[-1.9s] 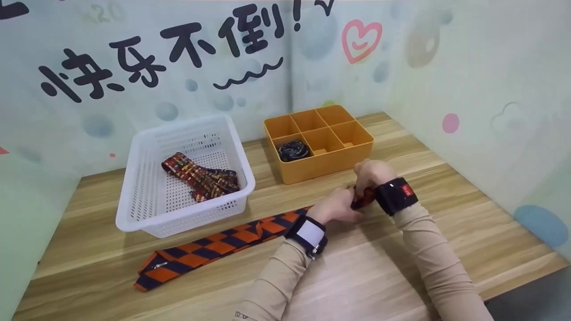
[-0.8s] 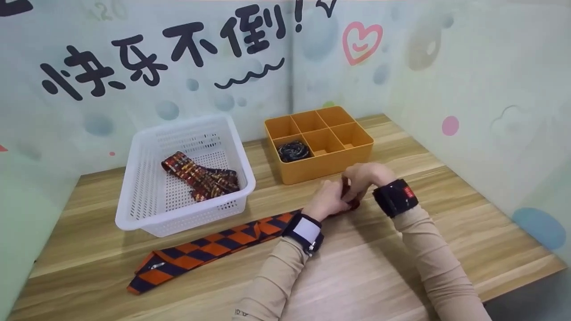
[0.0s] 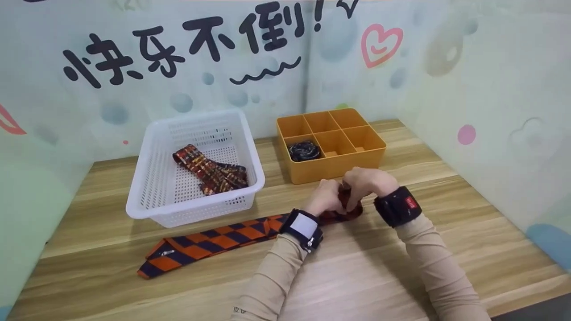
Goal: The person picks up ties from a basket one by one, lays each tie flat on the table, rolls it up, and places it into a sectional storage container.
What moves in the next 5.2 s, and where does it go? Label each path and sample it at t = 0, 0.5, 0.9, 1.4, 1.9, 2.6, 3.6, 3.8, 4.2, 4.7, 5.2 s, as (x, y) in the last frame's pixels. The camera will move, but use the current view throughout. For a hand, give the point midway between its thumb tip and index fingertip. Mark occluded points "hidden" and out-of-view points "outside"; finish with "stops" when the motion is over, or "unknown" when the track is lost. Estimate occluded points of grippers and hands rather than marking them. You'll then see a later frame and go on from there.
left hand: (344, 199) (340, 206) (343, 204) (339, 205) (345, 204) (335, 206) (330, 207) (328, 205) (319, 207) stops
right hand: (351, 198) (351, 198) (355, 197) (345, 203) (347, 199) (339, 204) (335, 201) (335, 203) (330, 203) stops

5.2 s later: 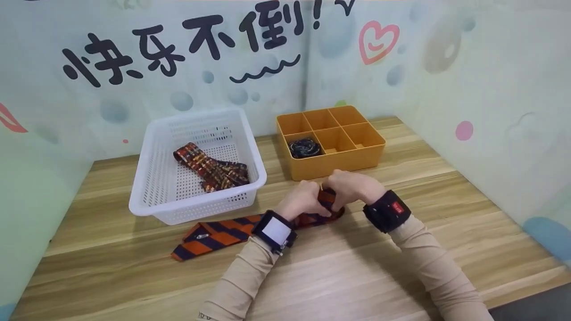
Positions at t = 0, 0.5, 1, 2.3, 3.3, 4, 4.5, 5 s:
orange and navy striped tie: (248, 227) (247, 227) (248, 226) (312, 216) (324, 209) stops
left hand: (323, 201) (315, 202) (320, 202) (318, 201) (312, 212) (320, 206) stops

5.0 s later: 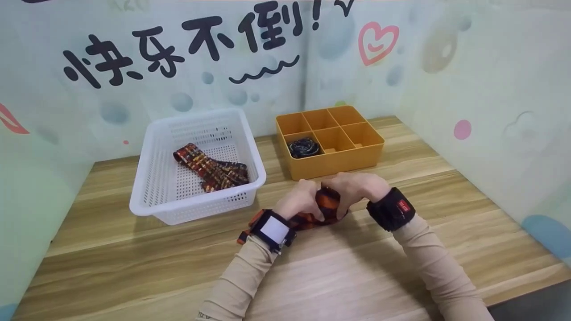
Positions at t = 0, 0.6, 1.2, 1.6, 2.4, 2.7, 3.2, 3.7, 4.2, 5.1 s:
left hand: (321, 204) (321, 203) (320, 201) (311, 205) (307, 202) (316, 199) (309, 204) (305, 206) (304, 208) (321, 201)
right hand: (331, 201) (329, 200) (325, 197) (322, 198) (322, 198) (325, 197) (317, 196) (321, 196) stops

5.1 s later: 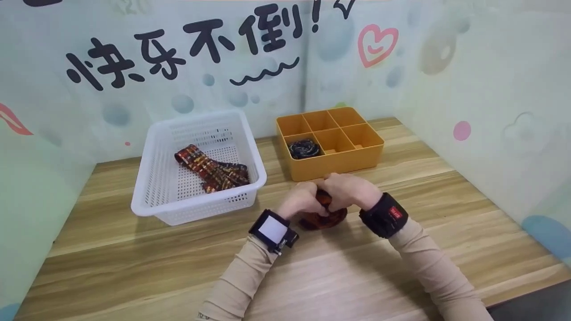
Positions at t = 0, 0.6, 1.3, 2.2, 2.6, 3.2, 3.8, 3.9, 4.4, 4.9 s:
orange and navy striped tie: (324, 208) (318, 201) (313, 205) (336, 196) (344, 136) (327, 139) (325, 146) (325, 145) (327, 144) (329, 142)
left hand: (321, 202) (310, 183) (303, 186) (318, 163) (311, 163) (310, 163) (311, 162) (311, 162) (311, 161) (321, 152)
right hand: (323, 195) (312, 186) (307, 197) (326, 186) (338, 127) (322, 131) (325, 140) (323, 138) (326, 139) (331, 149)

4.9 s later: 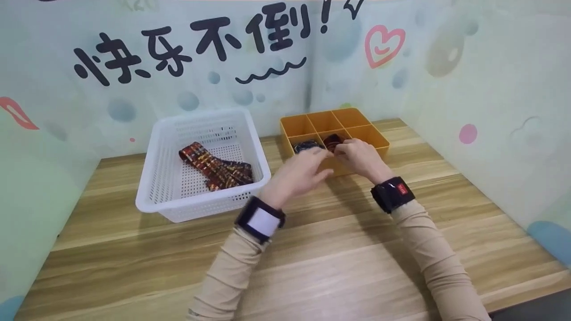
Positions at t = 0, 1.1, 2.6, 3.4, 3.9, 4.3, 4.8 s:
multicolored plaid tie: (216, 168) (205, 164) (303, 160) (312, 125) (323, 140) (300, 195) (296, 208)
left hand: (326, 154) (226, 171) (290, 163) (235, 122) (250, 151) (258, 201) (246, 210)
right hand: (335, 151) (335, 152) (324, 134) (387, 102) (409, 108) (390, 151) (378, 171)

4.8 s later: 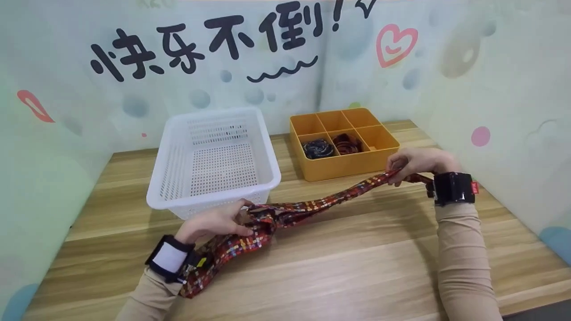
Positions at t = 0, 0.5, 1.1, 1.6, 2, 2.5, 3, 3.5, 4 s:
multicolored plaid tie: (303, 210) (313, 218) (315, 212) (314, 208) (314, 206) (313, 205) (313, 212) (315, 213) (320, 213)
left hand: (252, 209) (267, 221) (263, 214) (236, 222) (212, 226) (206, 213) (177, 230) (208, 221) (209, 226)
right hand: (389, 175) (391, 175) (417, 150) unknown

